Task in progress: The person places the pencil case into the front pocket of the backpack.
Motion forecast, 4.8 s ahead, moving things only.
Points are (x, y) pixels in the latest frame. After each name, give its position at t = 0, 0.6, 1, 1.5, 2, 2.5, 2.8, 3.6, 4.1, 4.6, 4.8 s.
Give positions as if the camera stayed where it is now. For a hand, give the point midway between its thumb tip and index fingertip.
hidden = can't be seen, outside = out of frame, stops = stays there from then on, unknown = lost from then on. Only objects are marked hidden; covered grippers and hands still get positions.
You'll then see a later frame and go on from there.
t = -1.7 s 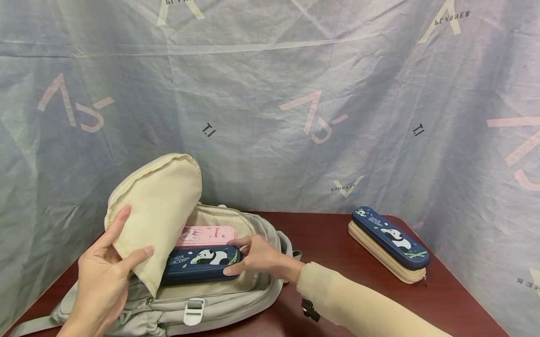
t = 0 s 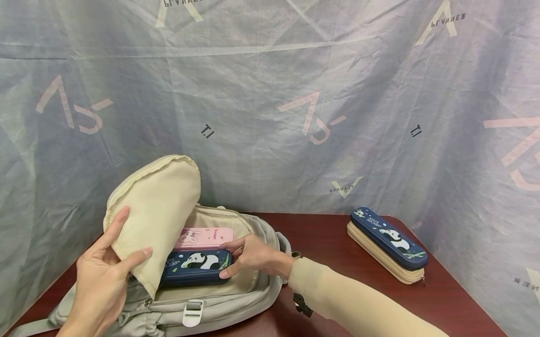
right hand: (219, 263) (218, 263) (222, 262) (259, 251) (313, 243) (350, 242) (371, 242) (409, 245) (406, 249) (400, 248) (396, 247)

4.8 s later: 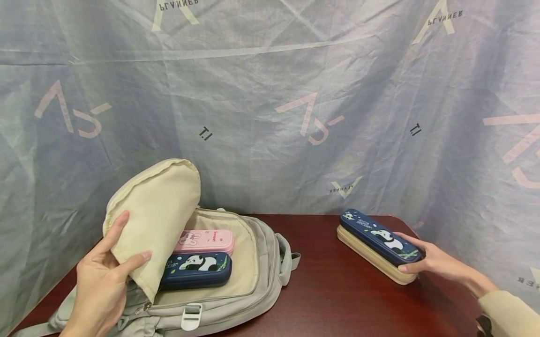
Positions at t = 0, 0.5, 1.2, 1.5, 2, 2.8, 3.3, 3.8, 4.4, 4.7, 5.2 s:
navy panda pencil case: (380, 237) (371, 237) stops

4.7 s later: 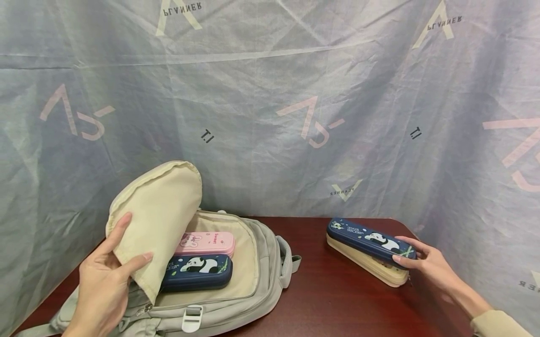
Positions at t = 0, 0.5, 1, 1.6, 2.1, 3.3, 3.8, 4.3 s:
navy panda pencil case: (371, 241) (369, 239) (362, 238) (354, 235) (344, 233) (318, 229) (302, 227) (287, 228)
right hand: (393, 246) (392, 243) (387, 241) (378, 238) (369, 236) (342, 230) (328, 228) (313, 228)

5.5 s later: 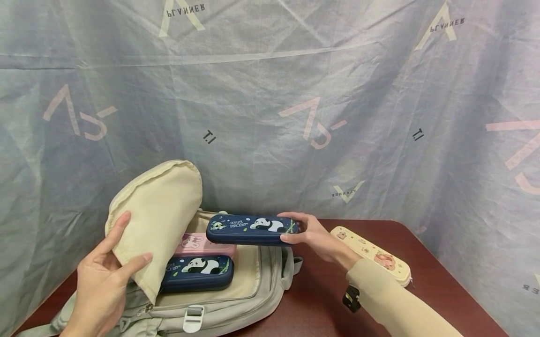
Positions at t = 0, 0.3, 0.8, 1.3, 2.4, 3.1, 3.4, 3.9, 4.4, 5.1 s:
navy panda pencil case: (254, 229) (247, 229) (239, 230) (230, 231) (216, 234) (211, 233) (208, 233) (209, 235) (207, 234) (204, 233)
right hand: (280, 227) (273, 225) (263, 226) (255, 226) (241, 229) (233, 228) (231, 230) (232, 234) (230, 230) (223, 229)

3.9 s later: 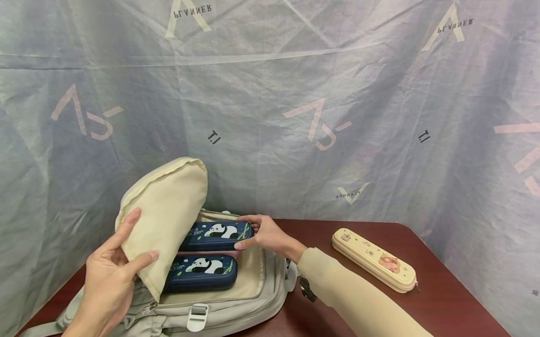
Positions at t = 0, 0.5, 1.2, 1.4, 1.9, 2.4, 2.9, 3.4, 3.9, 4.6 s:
right hand: (236, 234) (233, 230) (227, 229) (226, 230) (223, 229) (221, 230) (220, 232) (222, 233) (234, 231) (288, 231)

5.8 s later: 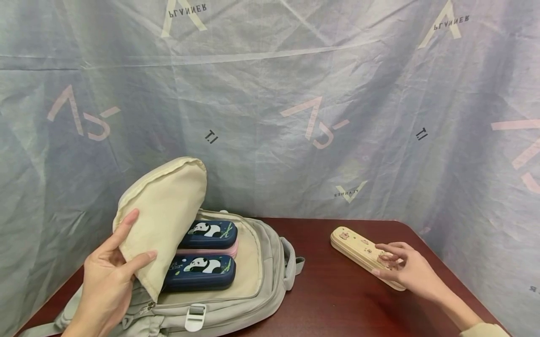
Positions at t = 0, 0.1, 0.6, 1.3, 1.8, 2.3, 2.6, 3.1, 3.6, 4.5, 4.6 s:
right hand: (374, 259) (379, 260) (392, 264) (392, 265) (390, 266) (388, 267) (389, 268) (389, 268) (391, 267) (393, 260) (393, 260)

